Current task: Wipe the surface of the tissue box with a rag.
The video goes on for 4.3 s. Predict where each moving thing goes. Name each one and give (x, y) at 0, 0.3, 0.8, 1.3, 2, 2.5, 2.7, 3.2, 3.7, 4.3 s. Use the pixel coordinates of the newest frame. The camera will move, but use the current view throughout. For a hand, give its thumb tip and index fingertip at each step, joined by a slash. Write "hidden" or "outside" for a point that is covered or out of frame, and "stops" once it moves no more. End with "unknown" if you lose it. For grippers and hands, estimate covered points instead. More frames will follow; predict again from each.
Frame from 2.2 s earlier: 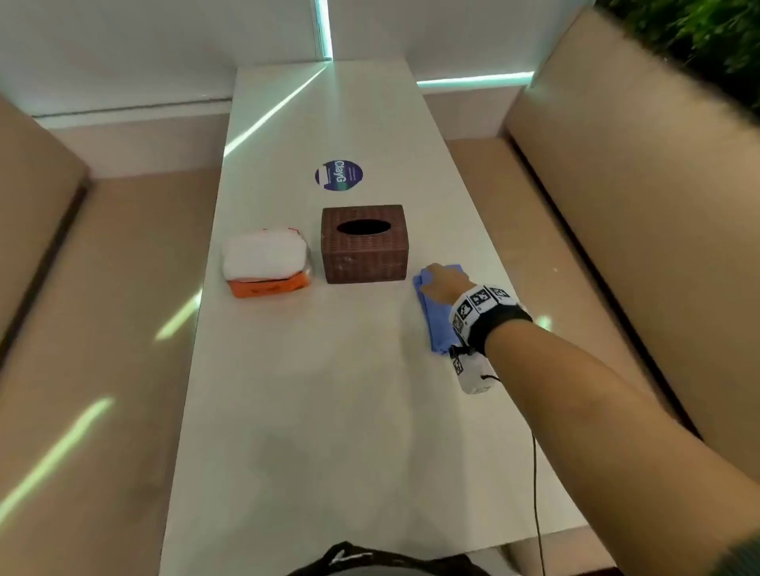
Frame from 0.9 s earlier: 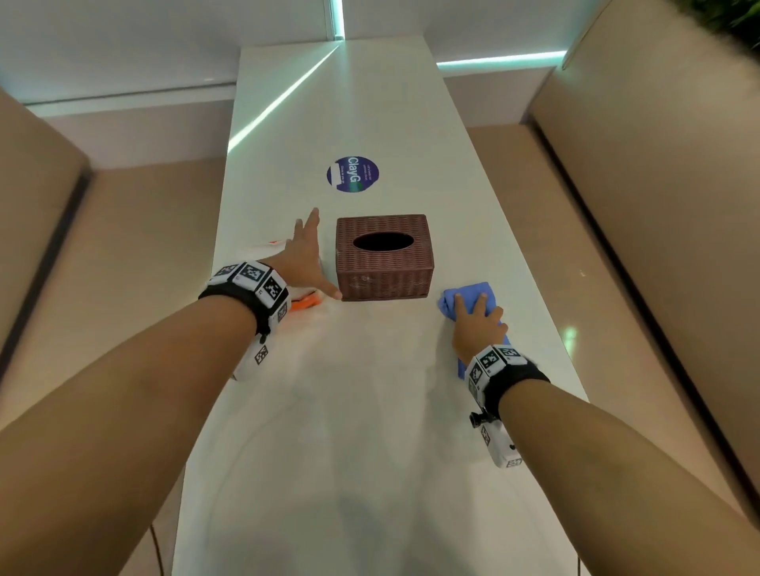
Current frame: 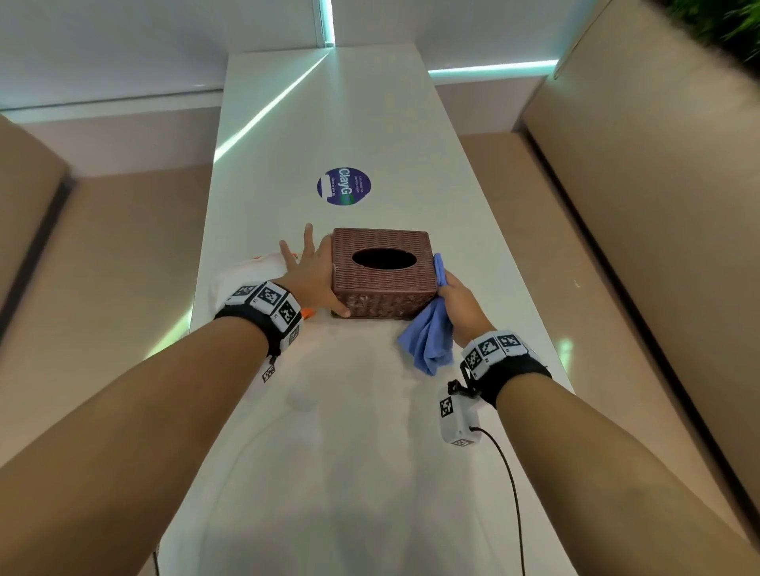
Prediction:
brown woven tissue box: (382, 273) (402, 286) (396, 304) (370, 297) (377, 294) (378, 293) (417, 283) (373, 295) (375, 295) (393, 287)
blue rag: (430, 329) (461, 333) (458, 307) (415, 277) (433, 284) (434, 276) (385, 276) (422, 265) (424, 269) (461, 321)
left hand: (355, 315)/(344, 233) (384, 325)/(362, 246) (382, 320)/(366, 283) (363, 293)/(362, 292) (366, 282)/(362, 299) (376, 281)/(367, 305) (373, 282)/(369, 307) (376, 285)/(373, 307) (365, 289)/(362, 298) (355, 295)/(376, 301)
right hand: (436, 283)/(428, 260) (450, 271)/(442, 292) (478, 272)/(471, 236) (393, 281)/(394, 246) (418, 274)/(420, 255) (424, 263)/(439, 244) (380, 271)/(384, 244) (407, 261)/(422, 236) (426, 260)/(427, 240) (461, 271)/(448, 280)

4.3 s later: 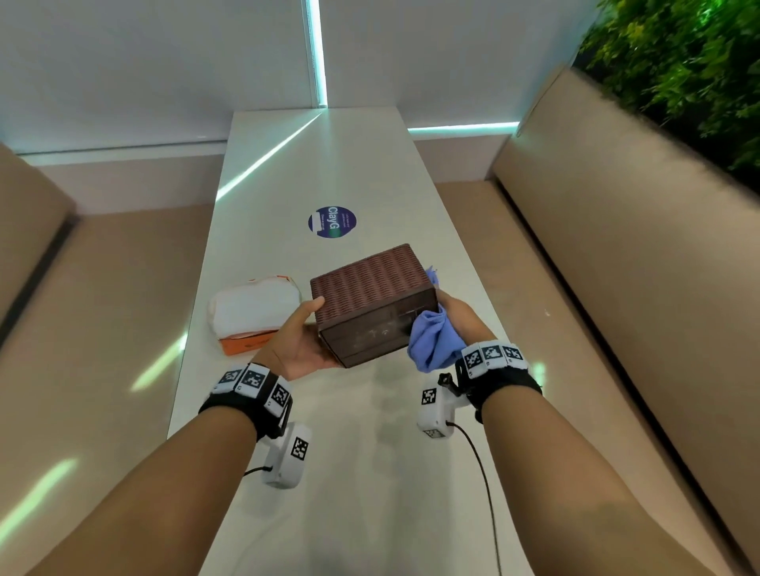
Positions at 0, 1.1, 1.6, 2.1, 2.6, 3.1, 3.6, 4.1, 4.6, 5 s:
brown woven tissue box: (373, 302) (358, 323) (375, 318) (369, 307) (379, 314) (373, 322) (371, 322) (405, 313) (364, 322) (368, 317)
blue rag: (432, 333) (383, 294) (416, 328) (422, 349) (422, 319) (418, 306) (414, 304) (378, 309) (405, 300) (411, 314)
flat brown tissue box lid: (380, 331) (363, 357) (373, 352) (370, 342) hidden hidden hidden hidden hidden (369, 347)
left hand: (339, 302)/(357, 312) (359, 299)/(372, 317) (356, 299)/(366, 318) (341, 299)/(363, 299) (342, 295)/(358, 303) (363, 307)/(370, 322) (357, 309)/(360, 327) (360, 308)/(364, 325) (356, 308)/(357, 326) (356, 298)/(349, 312)
right hand: (430, 288)/(421, 298) (373, 289)/(381, 261) (413, 279)/(395, 291) (426, 298)/(409, 323) (435, 286)/(439, 284) (419, 291)/(428, 279) (411, 297)/(422, 275) (371, 308)/(380, 279) (403, 291)/(413, 270) (420, 289)/(417, 287)

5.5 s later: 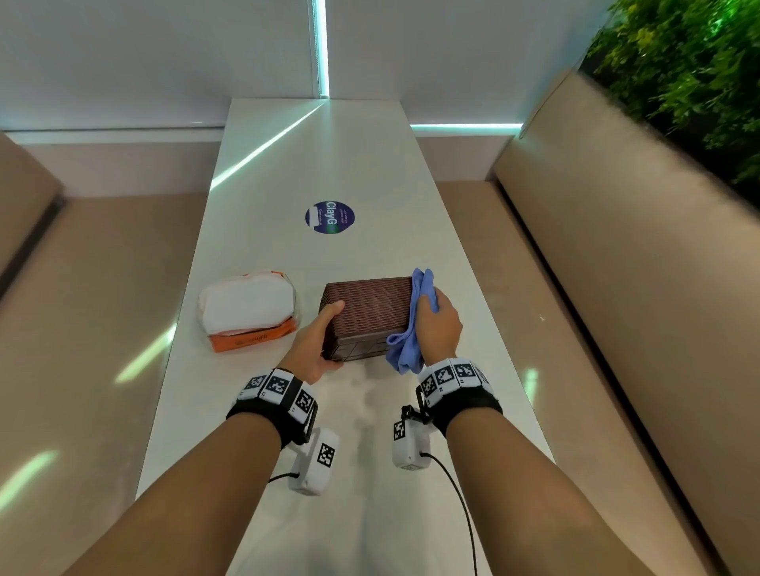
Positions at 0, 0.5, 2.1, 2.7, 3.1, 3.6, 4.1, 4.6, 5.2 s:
brown woven tissue box: (368, 317) (364, 309) (401, 303) (363, 321) (367, 319) (367, 341) (381, 347) (382, 358) (356, 359)
blue rag: (412, 324) (418, 340) (360, 306) (397, 303) (418, 322) (438, 341) (450, 336) (445, 350) (380, 333)
left hand: (345, 304)/(349, 310) (324, 304)/(341, 316) (343, 294)/(369, 314) (353, 297)/(376, 325) (337, 283)/(339, 327) (330, 295)/(360, 335) (335, 316)/(355, 326) (353, 353)/(350, 334) (357, 354)/(332, 318)
right hand: (430, 290)/(416, 307) (419, 294)/(414, 314) (342, 308)/(345, 274) (341, 320)/(390, 253) (372, 308)/(408, 255) (403, 329)/(408, 274) (424, 330)/(412, 273) (431, 303)/(423, 293) (353, 329)/(365, 291)

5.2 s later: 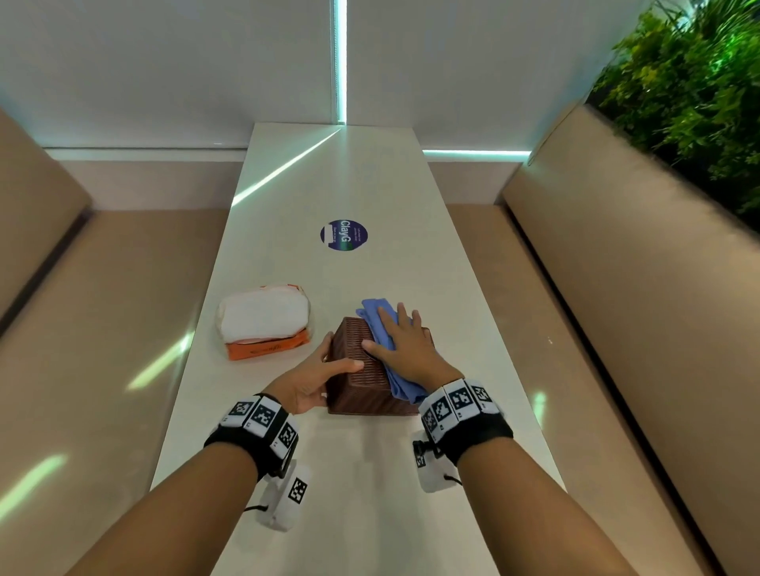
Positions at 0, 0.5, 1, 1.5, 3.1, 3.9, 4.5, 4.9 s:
brown woven tissue box: (367, 371) (372, 369) (372, 364) (377, 353) (395, 339) (375, 341) (372, 351) (390, 334)
blue rag: (391, 347) (377, 338) (376, 334) (425, 351) (373, 356) (422, 349) (442, 355) (445, 348)
left hand: (369, 365)/(344, 331) (371, 354)/(355, 341) (366, 355)/(353, 338) (358, 355)/(348, 349) (364, 318)/(362, 345) (350, 313)/(356, 360) (334, 314)/(359, 359) (367, 317)/(349, 311)
right hand: (365, 341)/(378, 306) (366, 339)/(355, 318) (362, 331)/(355, 314) (431, 321)/(430, 315) (373, 372)/(368, 353) (436, 312)/(423, 326) (407, 333)/(415, 289) unknown

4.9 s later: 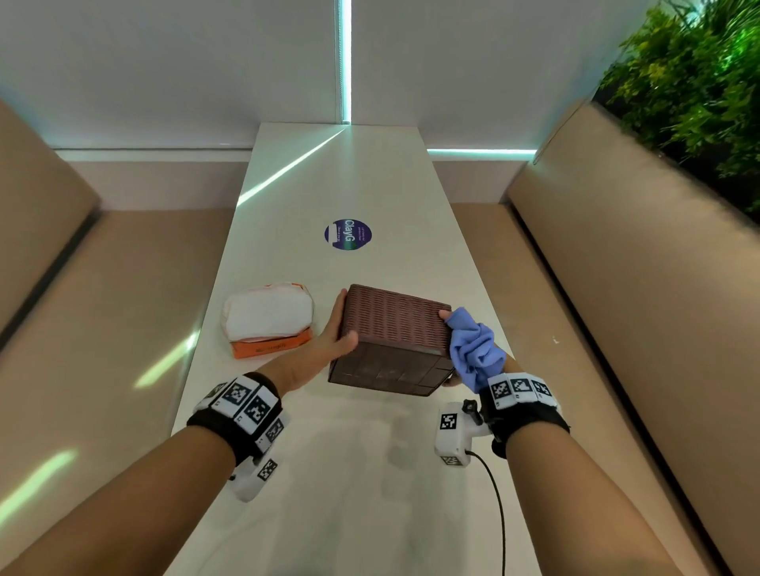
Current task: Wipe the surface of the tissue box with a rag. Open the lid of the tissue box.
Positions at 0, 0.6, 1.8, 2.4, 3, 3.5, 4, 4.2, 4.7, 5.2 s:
brown woven tissue box: (393, 333) (383, 356) (366, 374) (357, 381) (359, 394) (352, 390) (361, 380) (395, 372) (371, 346) (378, 327)
blue rag: (449, 347) (452, 336) (402, 354) (378, 349) (361, 368) (361, 374) (392, 354) (342, 369) (442, 354) (456, 376)
flat brown tissue box lid: (391, 368) (386, 357) (372, 353) (391, 349) (383, 349) (384, 351) (372, 346) (381, 344) (372, 324) (379, 306)
left hand: (370, 316)/(352, 310) (357, 344)/(359, 342) (353, 336)/(360, 366) (332, 337)/(354, 361) (337, 325)/(350, 356) (335, 333)/(347, 364) (344, 323)/(347, 351) (355, 343)/(327, 347) (338, 296)/(348, 327) (338, 282)/(363, 304)

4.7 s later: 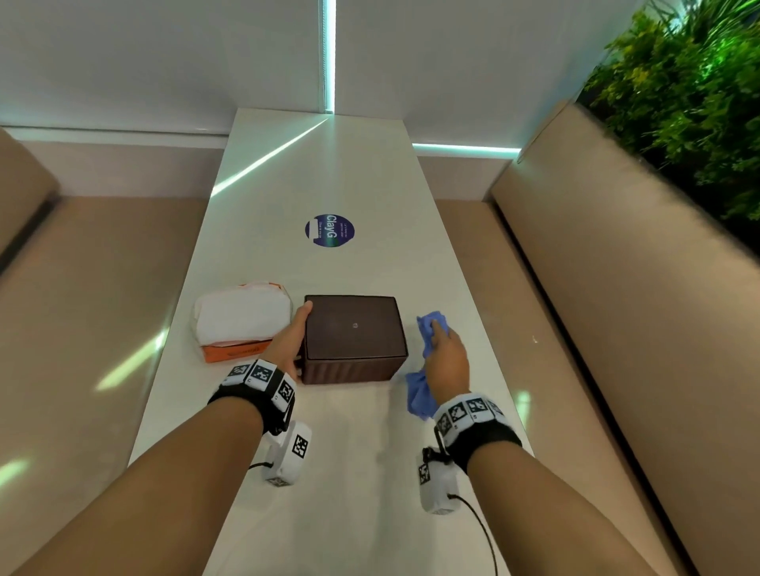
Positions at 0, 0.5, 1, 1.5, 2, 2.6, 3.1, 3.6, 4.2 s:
brown woven tissue box: (353, 354) (360, 335) (344, 343) (339, 342) (345, 343) (352, 328) stops
flat brown tissue box lid: (354, 328) (361, 309) (339, 312) (338, 314) (338, 315) (344, 278) hidden hidden (343, 425)
left hand: (319, 298)/(328, 330) (319, 283)/(344, 306) (322, 290)/(332, 296) (336, 364)/(309, 287) (342, 362)/(313, 282) (321, 384)/(296, 326) unknown
right hand: (431, 348)/(425, 322) (422, 315)/(434, 275) (344, 350)/(331, 269) (349, 350)/(328, 279) (336, 354)/(311, 281) (322, 305)/(313, 220) unknown

